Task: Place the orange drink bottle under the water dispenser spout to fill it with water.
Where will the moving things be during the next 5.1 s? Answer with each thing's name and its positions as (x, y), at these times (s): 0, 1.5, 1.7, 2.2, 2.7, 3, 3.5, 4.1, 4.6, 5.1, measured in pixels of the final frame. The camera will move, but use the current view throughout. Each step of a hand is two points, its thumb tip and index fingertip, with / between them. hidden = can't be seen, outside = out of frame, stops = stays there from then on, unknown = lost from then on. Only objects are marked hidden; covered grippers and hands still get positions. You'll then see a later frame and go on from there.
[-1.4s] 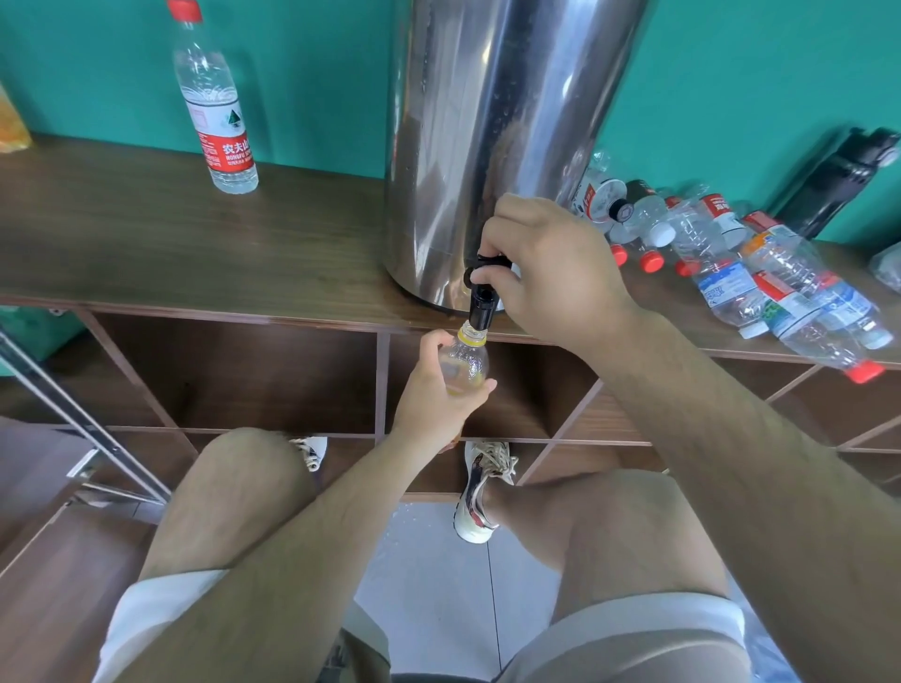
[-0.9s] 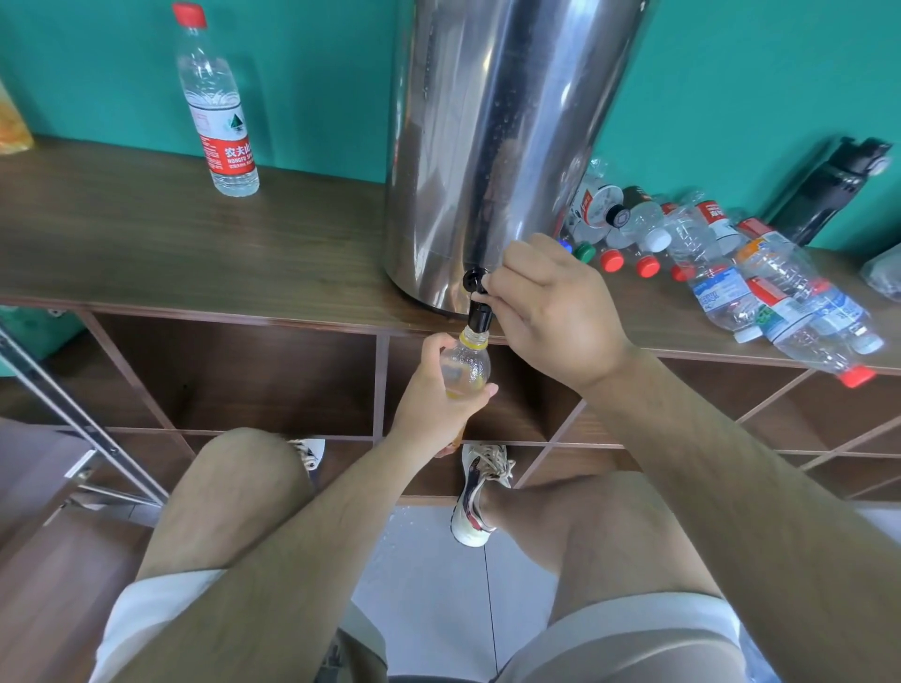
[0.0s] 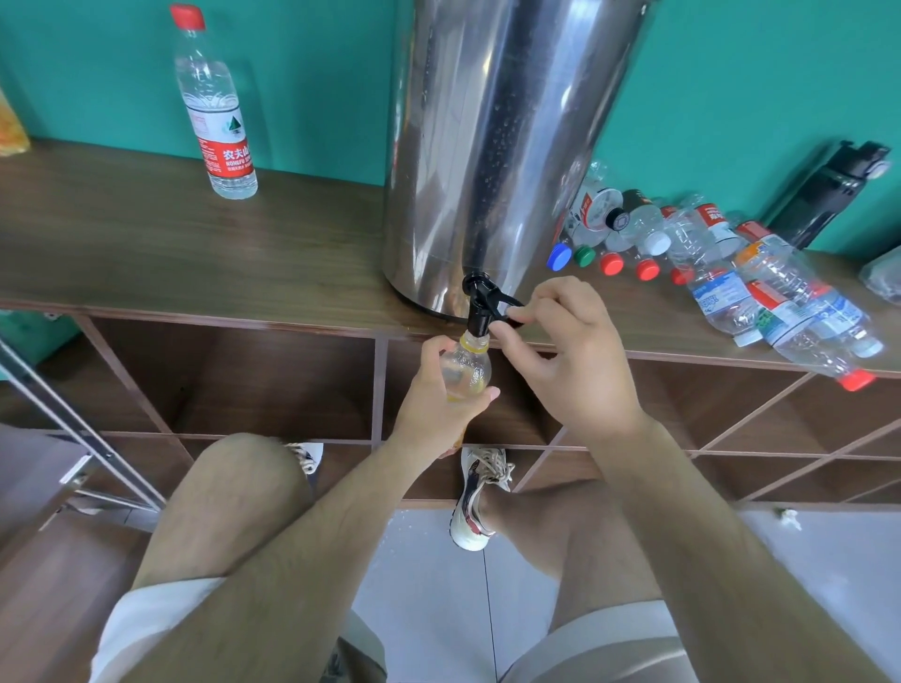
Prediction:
right hand: (505, 320)/(520, 316) (540, 326)/(551, 296) (543, 325)/(563, 299) (490, 320)/(496, 306) (508, 326)/(500, 312) (508, 330)/(505, 312) (521, 335)/(510, 312) (519, 335)/(506, 310) (509, 333)/(505, 310) (524, 331)/(512, 311)

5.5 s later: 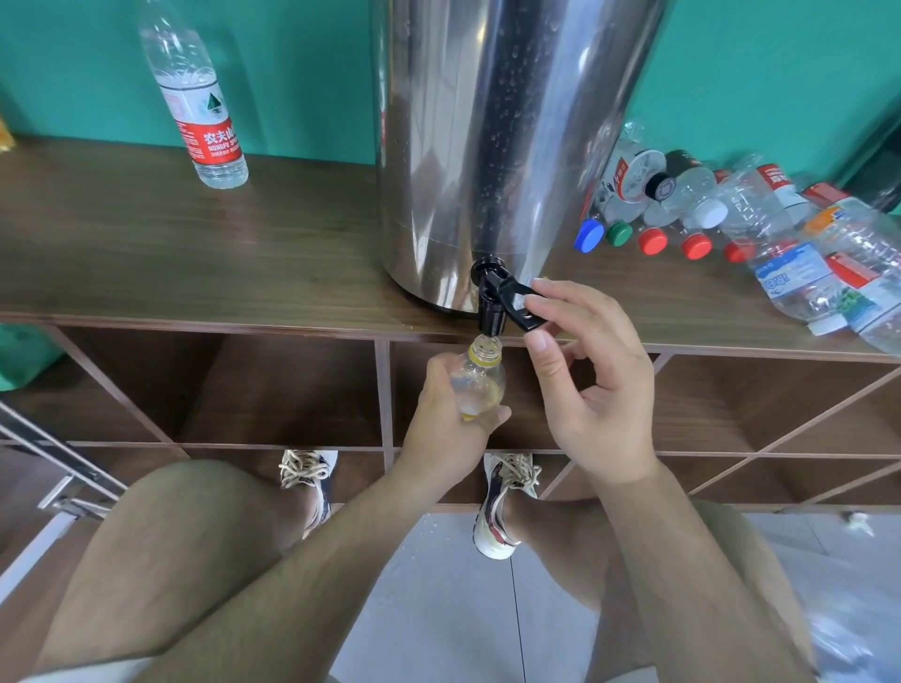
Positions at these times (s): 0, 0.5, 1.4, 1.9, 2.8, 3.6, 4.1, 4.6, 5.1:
black dispenser tap lever: (520, 303) (520, 303) (520, 303) (520, 303) (519, 303) (514, 302) (513, 299) (510, 293) (502, 255)
right hand: (539, 332)/(532, 305) (541, 332)/(533, 307) (541, 331)/(532, 308) (544, 331)/(534, 308) (541, 330)/(533, 307) (544, 327)/(524, 300) (555, 320)/(522, 302) (567, 314)/(521, 286) (588, 239)/(574, 239)

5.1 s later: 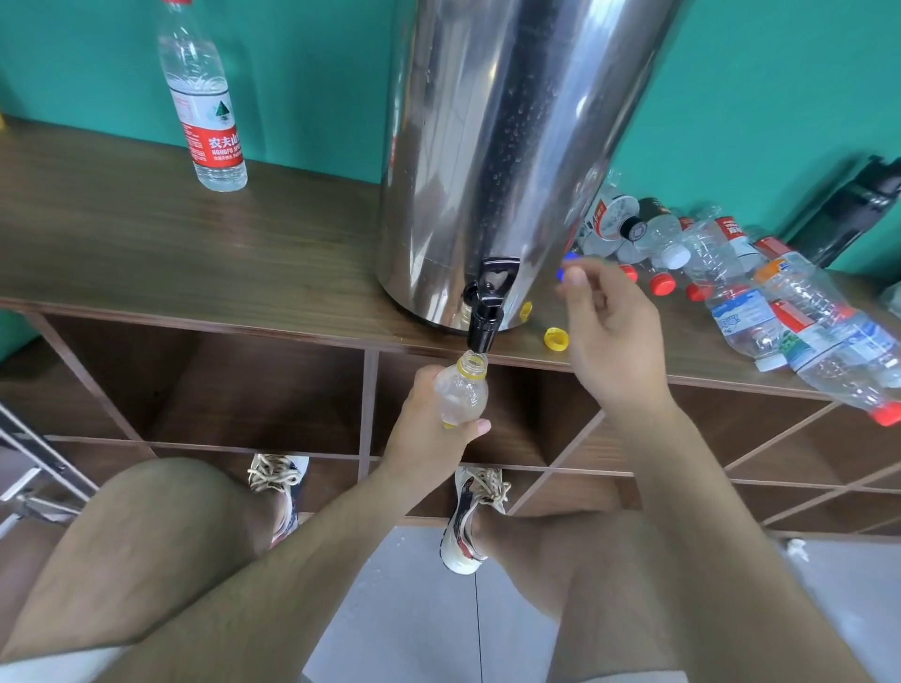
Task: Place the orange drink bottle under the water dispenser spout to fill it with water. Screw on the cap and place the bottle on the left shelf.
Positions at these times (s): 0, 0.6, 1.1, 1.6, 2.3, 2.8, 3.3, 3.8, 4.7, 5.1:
orange drink bottle: (460, 397) (461, 400) (467, 446) (458, 472) (458, 487) (455, 480) (436, 409) (293, 252) (246, 196) (267, 178)
yellow bottle cap: (556, 339) (553, 340) (518, 401) (493, 422) (500, 434) (485, 403) (493, 277) (306, 23) (224, 46) (261, 81)
left hand: (485, 421)/(455, 376) (487, 423)/(459, 379) (491, 474)/(466, 419) (498, 496)/(480, 430) (501, 508)/(494, 428) (497, 500)/(486, 422) (489, 421)/(471, 326) (362, 234)/(314, 134) (285, 243)/(245, 202) (292, 223)/(265, 197)
right hand: (570, 272)/(558, 271) (544, 342)/(535, 321) (511, 398)/(534, 403) (502, 426)/(502, 404) (474, 413)/(523, 405) (479, 404)/(511, 391) (420, 272)/(522, 300) outside/(370, 81) (196, 18)/(271, 84) (223, 133)/(255, 106)

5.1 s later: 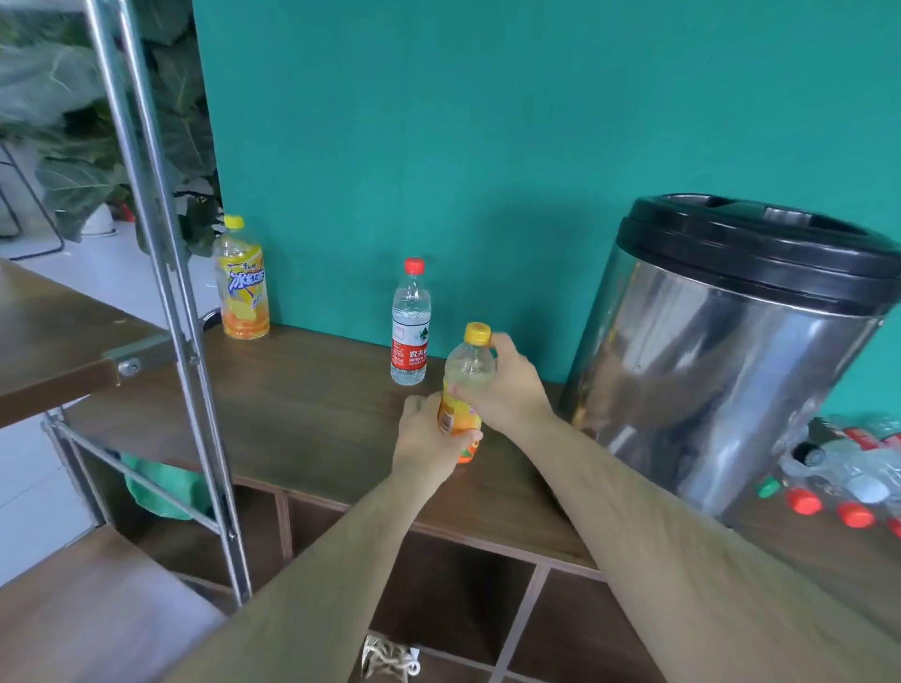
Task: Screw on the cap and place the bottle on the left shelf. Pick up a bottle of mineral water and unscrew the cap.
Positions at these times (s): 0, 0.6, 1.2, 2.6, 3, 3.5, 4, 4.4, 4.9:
orange drink bottle: (465, 396) (463, 339) stops
yellow bottle cap: (477, 334) (472, 287) stops
left hand: (479, 432)/(457, 407) (464, 390)/(454, 374) (524, 404)/(528, 369) outside outside outside outside/(886, 676) outside outside/(642, 667)
right hand: (452, 375)/(473, 353) (456, 324)/(464, 303) (551, 379)/(544, 367) outside outside outside outside (881, 628)/(859, 600) (769, 505)/(741, 510)

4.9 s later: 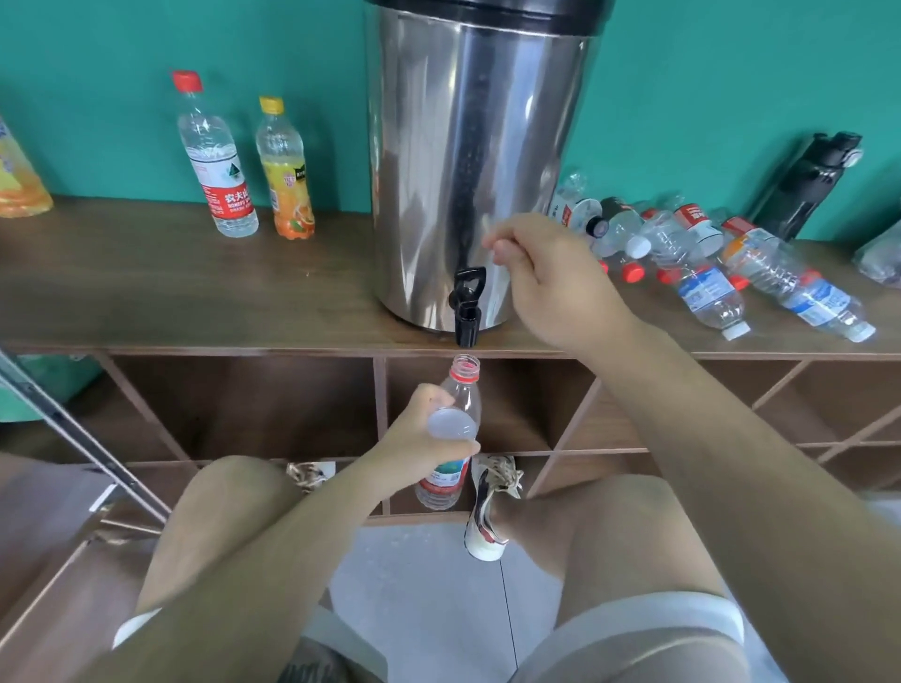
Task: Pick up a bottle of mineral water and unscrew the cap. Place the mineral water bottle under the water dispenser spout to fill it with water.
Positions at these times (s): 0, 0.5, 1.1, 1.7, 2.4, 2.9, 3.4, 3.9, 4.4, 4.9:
clear mineral water bottle with red and white label: (449, 434) (450, 417) (450, 406) (451, 411) (452, 405) (450, 400) stops
red bottle cap: hidden hidden hidden hidden hidden (512, 349) (519, 349) (566, 326) (551, 319) (542, 316)
black dispenser tap lever: (469, 284) (471, 285) (465, 301) (477, 324) (477, 322) (480, 322) (484, 321) (487, 328) stops
left hand: (477, 449)/(455, 406) (480, 435)/(453, 391) (481, 422)/(455, 378) (484, 423)/(458, 381) (484, 421)/(458, 380) (482, 419)/(457, 378) (484, 419)/(459, 375) stops
right hand: (506, 242)/(495, 256) (462, 289)/(458, 271) (475, 302)/(471, 296) (469, 329)/(477, 309) (469, 341)/(478, 332) (470, 342)/(483, 332) (480, 338)/(489, 330) (561, 330)/(564, 314) (544, 320)/(550, 315) (521, 314)/(539, 312)

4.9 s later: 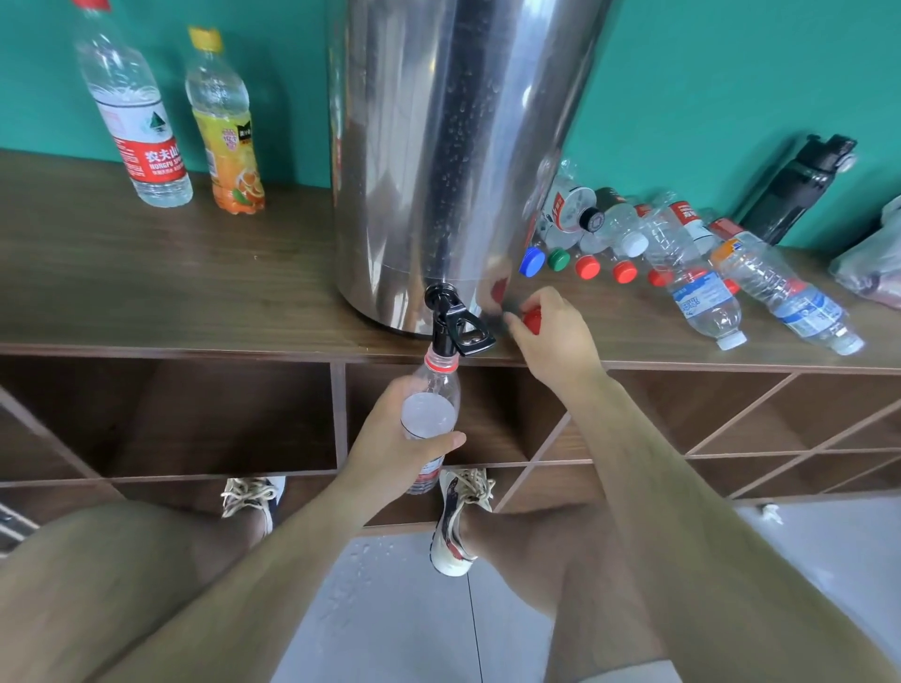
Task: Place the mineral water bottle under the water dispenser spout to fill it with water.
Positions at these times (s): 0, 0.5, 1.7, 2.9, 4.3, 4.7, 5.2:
right hand: (507, 315)/(526, 313) (541, 294)/(549, 286) (495, 331)/(471, 328) (487, 342)/(469, 334) (496, 341)/(473, 324) stops

